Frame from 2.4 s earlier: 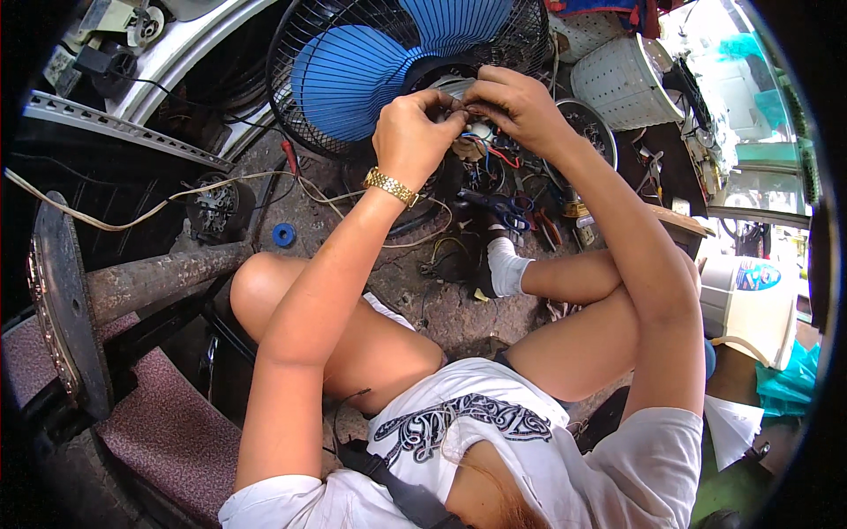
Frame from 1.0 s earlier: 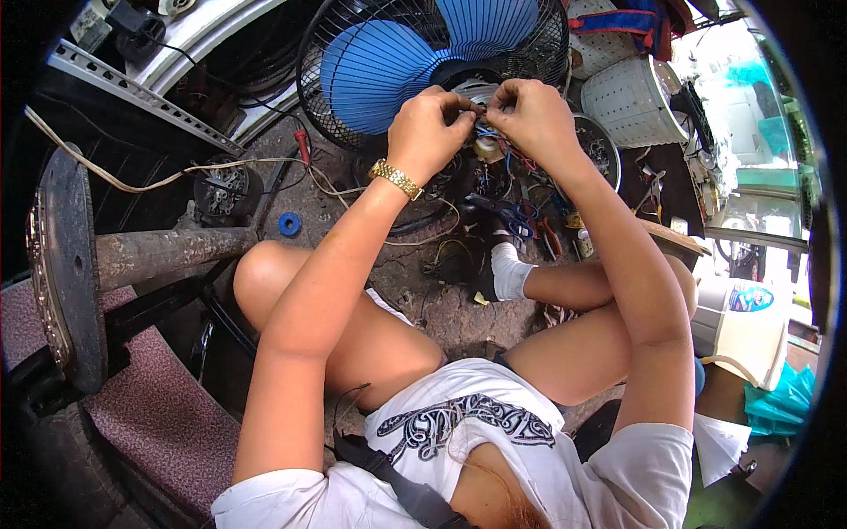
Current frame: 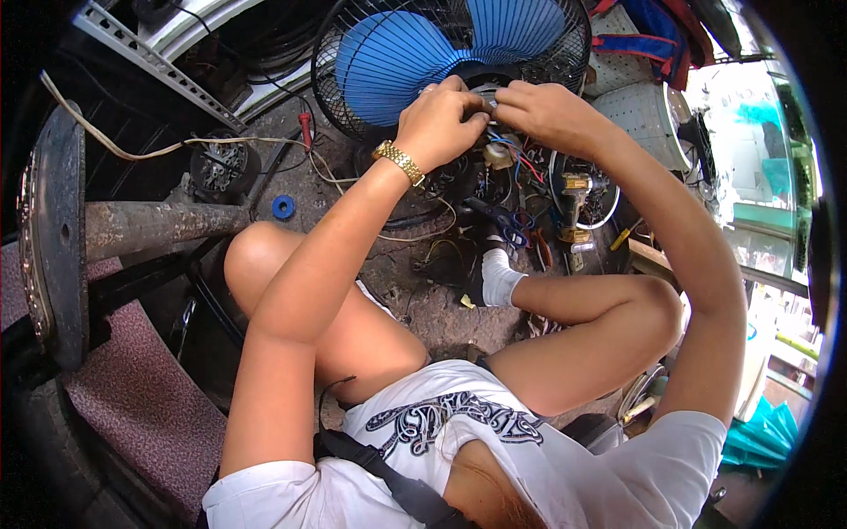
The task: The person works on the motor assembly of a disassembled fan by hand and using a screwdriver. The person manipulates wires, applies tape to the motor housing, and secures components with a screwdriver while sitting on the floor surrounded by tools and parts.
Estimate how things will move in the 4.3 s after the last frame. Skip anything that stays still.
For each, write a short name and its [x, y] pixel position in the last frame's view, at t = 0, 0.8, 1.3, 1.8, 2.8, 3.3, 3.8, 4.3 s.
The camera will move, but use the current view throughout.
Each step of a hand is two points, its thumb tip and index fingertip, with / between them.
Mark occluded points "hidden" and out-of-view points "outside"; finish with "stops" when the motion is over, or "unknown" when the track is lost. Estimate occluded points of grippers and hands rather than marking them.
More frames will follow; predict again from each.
right hand: [515, 126]/[500, 114] [503, 117]/[518, 126] [511, 124]/[518, 117] [521, 133]/[507, 125] [511, 127]/[509, 119] [515, 118]/[517, 133] [509, 124]/[515, 123] [513, 119]/[516, 110]

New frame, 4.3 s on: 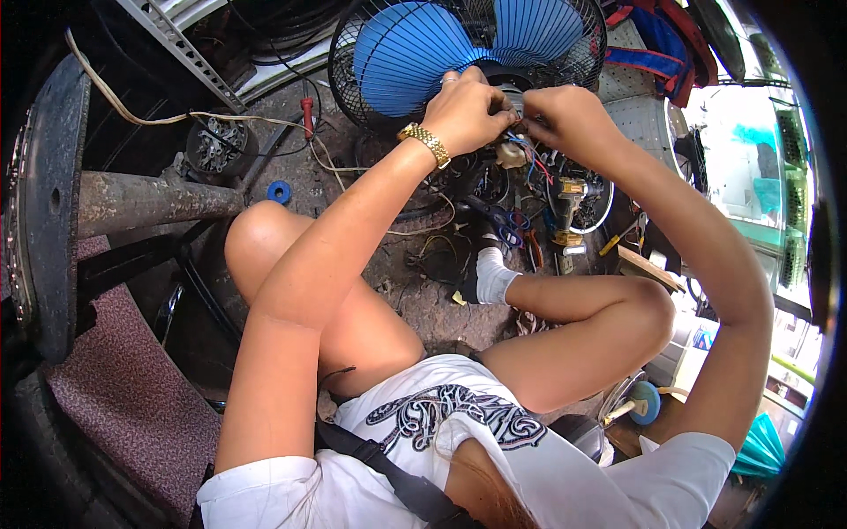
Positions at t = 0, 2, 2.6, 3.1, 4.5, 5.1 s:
left hand: [508, 119]/[499, 107] [503, 121]/[497, 108] [493, 118]/[483, 108] [495, 118]/[485, 108] [491, 123]/[492, 104] [488, 121]/[488, 109]

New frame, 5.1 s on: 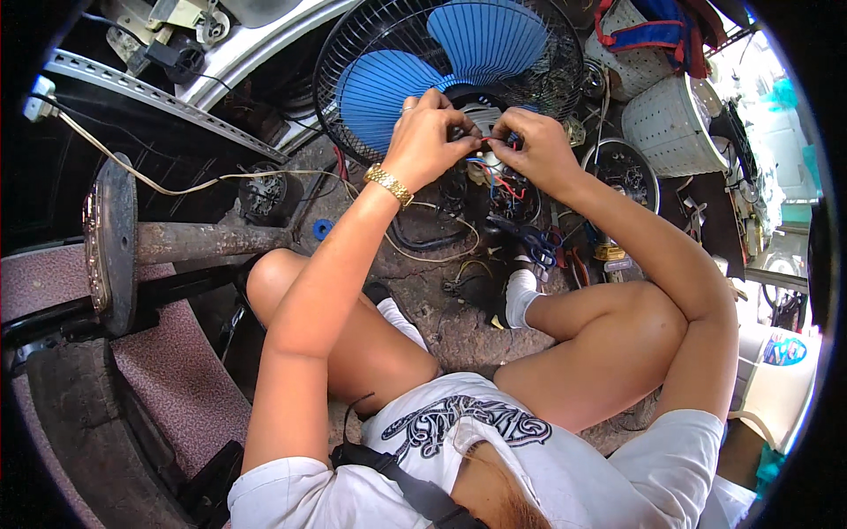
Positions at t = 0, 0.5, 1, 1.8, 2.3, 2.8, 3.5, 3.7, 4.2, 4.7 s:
red wire: [487, 139] [486, 137] [486, 135] [487, 137] [484, 137] [483, 137] [489, 139] [517, 148] stops
left hand: [470, 145]/[471, 132] [467, 140]/[458, 127] [465, 139]/[453, 126] [464, 140]/[452, 129] [466, 142]/[452, 131] [465, 138]/[447, 130] [462, 139]/[450, 127] [446, 130]/[442, 118] [447, 128]/[447, 112] [400, 160]/[396, 142]
right hand: [495, 145]/[502, 134] [488, 142]/[495, 131] [486, 142]/[494, 132] [485, 142]/[494, 131] [484, 141]/[493, 132] [484, 140]/[492, 132] [484, 144]/[492, 134] [505, 116]/[505, 108] [536, 150]/[511, 123] [553, 125]/[546, 119]

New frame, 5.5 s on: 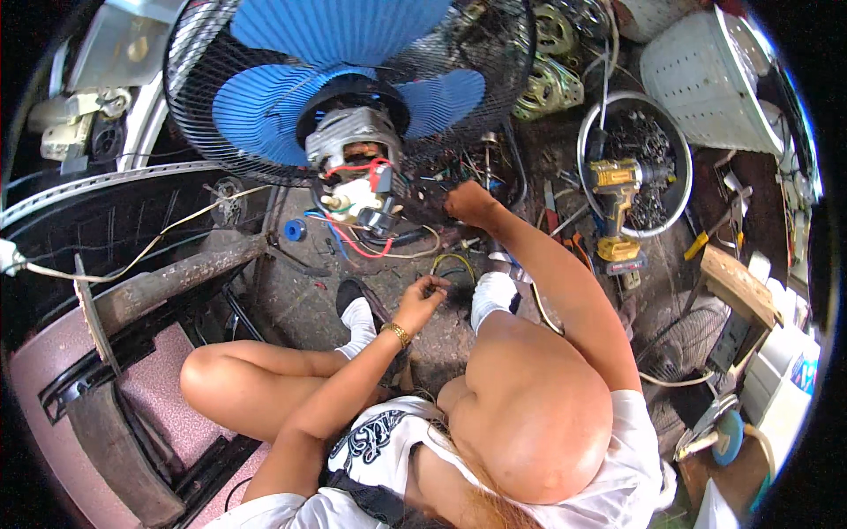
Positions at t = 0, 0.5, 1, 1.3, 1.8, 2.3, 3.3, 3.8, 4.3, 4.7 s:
red wire: [375, 172] [375, 172] [403, 167] [417, 164] [370, 144] [360, 147] [356, 149] [348, 149] [351, 149] [362, 143]
white insulating sleeve: hidden [480, 174] [357, 202] [216, 178] [312, 144] [320, 138] [306, 152] [299, 159] [299, 159] [298, 167]
left hand: [442, 293]/[444, 284] [394, 286]/[385, 250] [306, 211]/[316, 186] [199, 174]/[204, 165] [301, 144]/[302, 122] [301, 136]/[301, 126] [331, 157]/[325, 155] [324, 154]/[315, 149] [323, 155]/[315, 148] [298, 136]/[290, 125]
right hand: [453, 211]/[457, 212] [471, 184]/[473, 175] [397, 200]/[403, 188] [412, 182]/[411, 150] [370, 158]/[366, 142] [363, 166]/[359, 155] [351, 160]/[360, 147] [350, 164]/[358, 145] [348, 150]/[361, 143] [350, 149]/[364, 152]

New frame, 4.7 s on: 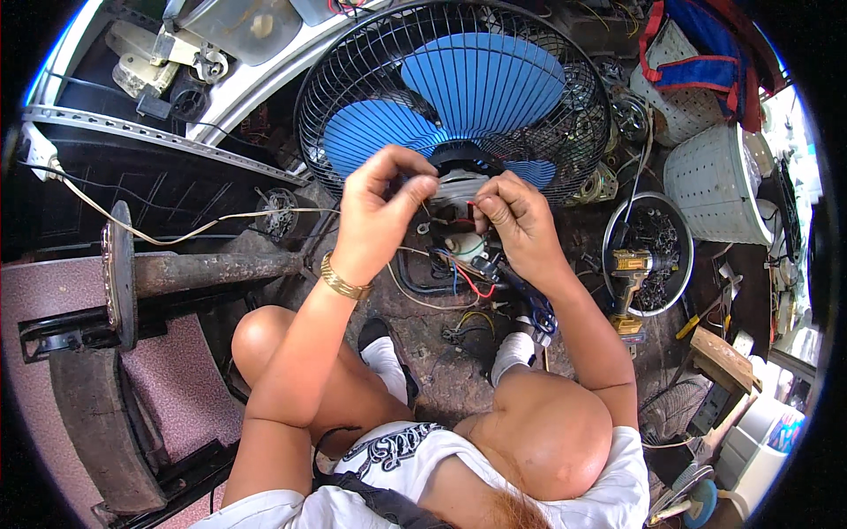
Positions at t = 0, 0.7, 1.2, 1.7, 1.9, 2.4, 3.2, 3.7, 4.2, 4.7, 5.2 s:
red wire: [474, 202] [465, 199] [467, 198] [472, 199] [470, 200] [479, 204] [489, 208] [485, 209] [470, 199] [475, 188] [450, 201]
white insulating sleeve: [425, 206] [438, 179] [445, 181] [453, 187] [449, 181] [462, 189] [476, 193] [473, 200] [484, 208] stops
short motor lead wire: [459, 221] [459, 221] [459, 221] [459, 221] [459, 221] [459, 221] [459, 221] [459, 221] [459, 221] [459, 221] [436, 209]
left hand: [432, 180]/[427, 168] [426, 177]/[425, 159] [440, 181]/[435, 163] [448, 186]/[440, 170] [446, 181]/[436, 167] [460, 193]/[454, 168] [475, 199]/[470, 175] [458, 194]/[454, 182] [445, 190]/[437, 188] [430, 199]/[436, 187] [422, 216]/[421, 205]
right hand: [468, 205]/[474, 210] [468, 206]/[476, 203] [468, 203]/[476, 199] [469, 202]/[478, 196] [472, 209]/[482, 200] [476, 213]/[488, 202] [488, 213]/[499, 209] [479, 218]/[490, 208] [481, 217]/[492, 204] [482, 203]/[486, 197] [457, 211]/[460, 202]

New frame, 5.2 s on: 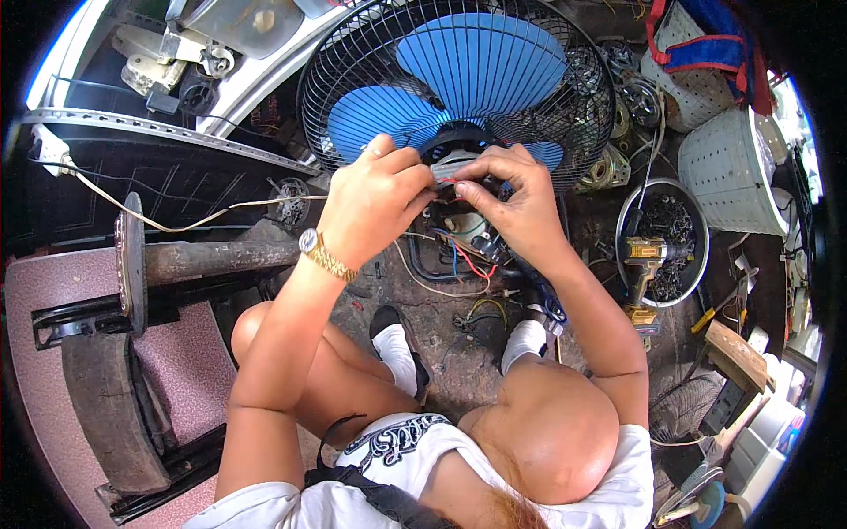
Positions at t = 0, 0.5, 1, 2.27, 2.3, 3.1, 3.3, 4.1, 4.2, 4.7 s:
red wire: [451, 181] [441, 199] [446, 183] [440, 200] [440, 200] [436, 206] [436, 202] [436, 207] [434, 206] [435, 198]
white insulating sleeve: [483, 195] [482, 197] [482, 192] [471, 200] stops
short motor lead wire: [435, 189] [431, 200] [435, 185] [432, 200] [432, 200] [429, 210] [429, 208] stops
left hand: [424, 197]/[422, 186] [425, 206]/[418, 196] [432, 197]/[428, 186] [418, 208]/[420, 200] [418, 208]/[420, 199] [417, 206]/[416, 216] [420, 202]/[419, 212] [422, 200]/[420, 209] [420, 199]/[421, 205] [414, 205]/[419, 193]
right hand: [458, 191]/[462, 182] [452, 198]/[457, 188] [452, 191]/[461, 182] [449, 210]/[457, 200] [449, 210]/[457, 200] [444, 214]/[446, 203] [444, 207]/[446, 198] [447, 212]/[448, 200] [446, 210]/[448, 199] [444, 204]/[447, 195]

